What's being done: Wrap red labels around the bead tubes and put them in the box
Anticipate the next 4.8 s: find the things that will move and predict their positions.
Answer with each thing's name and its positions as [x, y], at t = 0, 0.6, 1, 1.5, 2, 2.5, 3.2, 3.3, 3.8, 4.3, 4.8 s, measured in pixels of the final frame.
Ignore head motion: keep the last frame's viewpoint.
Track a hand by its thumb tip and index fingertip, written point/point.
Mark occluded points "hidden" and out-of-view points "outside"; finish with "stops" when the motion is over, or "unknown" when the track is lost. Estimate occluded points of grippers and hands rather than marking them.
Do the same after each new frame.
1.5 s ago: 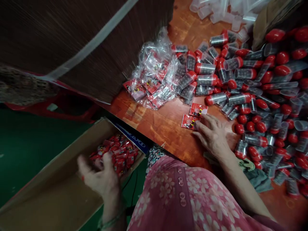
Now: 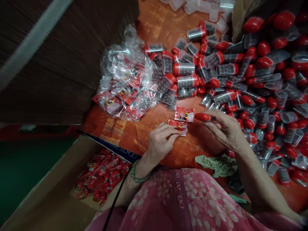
clear bead tube with red cap: [207, 117] [197, 143] [199, 139] [189, 143] [182, 143] [186, 142] [181, 138] [182, 141] [177, 138] [171, 133] [173, 132]
red printed label sleeve: [179, 128] [182, 144] [179, 141] [181, 145] [172, 146] [173, 146] [166, 135] [164, 133] [164, 126] [156, 125] [164, 121]
left hand: [179, 132]/[179, 134] [177, 142]/[179, 144] [175, 142]/[175, 143] [177, 145]/[176, 148] [180, 149]/[179, 146] [181, 147]/[178, 149] unknown
right hand: [205, 123]/[200, 116] [199, 147]/[193, 142] [201, 144]/[194, 140] [193, 150]/[188, 149] [184, 149]/[175, 145] [183, 148]/[176, 145] [180, 142]/[178, 137] [180, 141]/[178, 137] [179, 142]/[175, 140] [171, 139]/[168, 136] [171, 140]/[170, 139]

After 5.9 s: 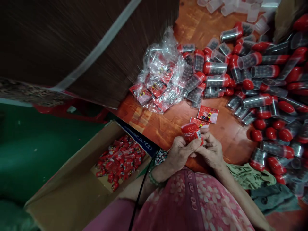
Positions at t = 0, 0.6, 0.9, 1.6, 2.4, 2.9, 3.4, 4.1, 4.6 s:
clear bead tube with red cap: [195, 137] [158, 151] [109, 168] hidden hidden hidden hidden hidden hidden
red printed label sleeve: [192, 133] [156, 150] [109, 168] hidden hidden hidden hidden hidden hidden
clear bead tube with red cap: [194, 81] [194, 81] [194, 81] [194, 81] [192, 81] [245, 125] [225, 141] [221, 136] [219, 136]
red printed label sleeve: [200, 124] [200, 124] [200, 124] [199, 122] [196, 126] [200, 127] [202, 139] [198, 137] [198, 140]
left hand: [200, 139]/[206, 138] [167, 152]/[172, 151] [121, 161]/[110, 160] [195, 136]/[204, 129] [195, 132]/[200, 131] [205, 130]/[203, 130] [203, 138]/[202, 140] [202, 139]/[200, 138] [201, 141]/[200, 140]
right hand: [194, 148]/[199, 145] [171, 176]/[178, 164] [200, 142]/[200, 133] [205, 135]/[201, 136] [199, 81]/[191, 76] [259, 130]/[267, 117] [236, 145]/[235, 137] [234, 141]/[228, 133] [231, 140]/[217, 133]

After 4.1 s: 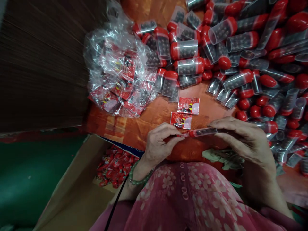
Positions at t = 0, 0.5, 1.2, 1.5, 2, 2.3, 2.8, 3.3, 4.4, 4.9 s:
clear bead tube with red cap: [203, 132] [200, 134] [188, 133] [190, 134] [189, 135] [194, 137] [182, 129] [173, 125] [176, 122] [171, 120]
red printed label sleeve: [183, 135] [184, 136] [175, 138] [177, 141] [178, 139] [181, 140] [162, 123] [155, 114] [163, 104] [159, 105]
left hand: [185, 138]/[183, 137] [185, 139]/[184, 138] [186, 142]/[190, 137] [187, 143]/[183, 151] [188, 145]/[189, 142] [192, 147]/[190, 130] [177, 129]/[177, 119] [170, 125]/[173, 121] [169, 108]/[173, 112] [156, 104]/[169, 107]
right hand: [217, 135]/[208, 129] [213, 135]/[197, 131] [197, 131]/[188, 127] [198, 132]/[189, 126] [197, 133]/[191, 129] [201, 135]/[199, 133] [191, 131]/[189, 122] [175, 134]/[174, 133] [175, 130]/[173, 126] [175, 126]/[174, 125]

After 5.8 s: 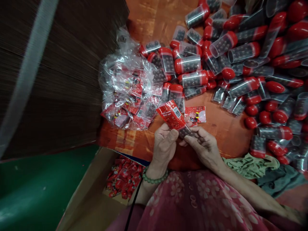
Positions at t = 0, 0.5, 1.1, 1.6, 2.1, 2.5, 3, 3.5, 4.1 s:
clear bead tube with red cap: [183, 129] [185, 130] [186, 130] [185, 132] [181, 133] [186, 138] [173, 154] hidden hidden
red printed label sleeve: [171, 116] [167, 116] [169, 117] [169, 123] [170, 124] [180, 135] [173, 154] hidden hidden
left hand: [179, 129]/[185, 122] [178, 127]/[183, 122] [187, 133]/[187, 125] [182, 134]/[185, 129] [175, 128]/[187, 126] [186, 141]/[198, 141] [175, 161]/[185, 156] [106, 193]/[94, 198] [189, 141]/[195, 132]
right hand: [185, 138]/[185, 133] [185, 138]/[183, 133] [187, 138]/[184, 133] [185, 142]/[180, 135] [184, 143]/[186, 132] [184, 153]/[196, 144] [178, 175]/[184, 161] [197, 138]/[194, 130] [199, 137]/[194, 138]

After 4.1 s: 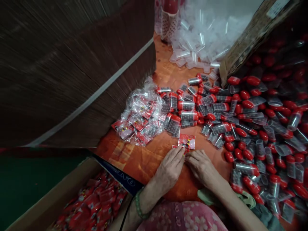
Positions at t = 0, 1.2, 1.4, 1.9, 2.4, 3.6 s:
clear bead tube with red cap: [173, 124] [191, 126] [206, 150] [201, 167] [195, 168] [191, 165]
red printed label sleeve: [182, 150] [182, 153] [182, 157] [183, 169] [181, 173] [180, 171]
left hand: [179, 164]/[185, 156] [180, 155]/[180, 158] [182, 160]/[180, 160] [186, 170]/[184, 171] [188, 178]/[187, 174] [192, 176]/[188, 175]
right hand: [188, 162]/[184, 163] [195, 130]/[193, 123] [210, 154]/[210, 146] [207, 173]/[201, 167] [199, 171]/[193, 168] [193, 167]/[190, 162]

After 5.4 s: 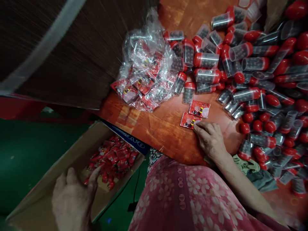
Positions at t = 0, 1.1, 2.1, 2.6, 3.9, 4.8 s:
clear bead tube with red cap: [208, 76] [204, 72] [219, 125] [220, 125] [205, 128] [195, 117]
red printed label sleeve: [191, 121] [192, 121] [195, 127] [197, 129] [190, 132] [180, 106]
right hand: [197, 132]/[191, 127] [197, 77]/[194, 73] [224, 130]/[227, 120] [227, 131]/[225, 122] [209, 130]/[207, 125] [196, 120]/[197, 117]

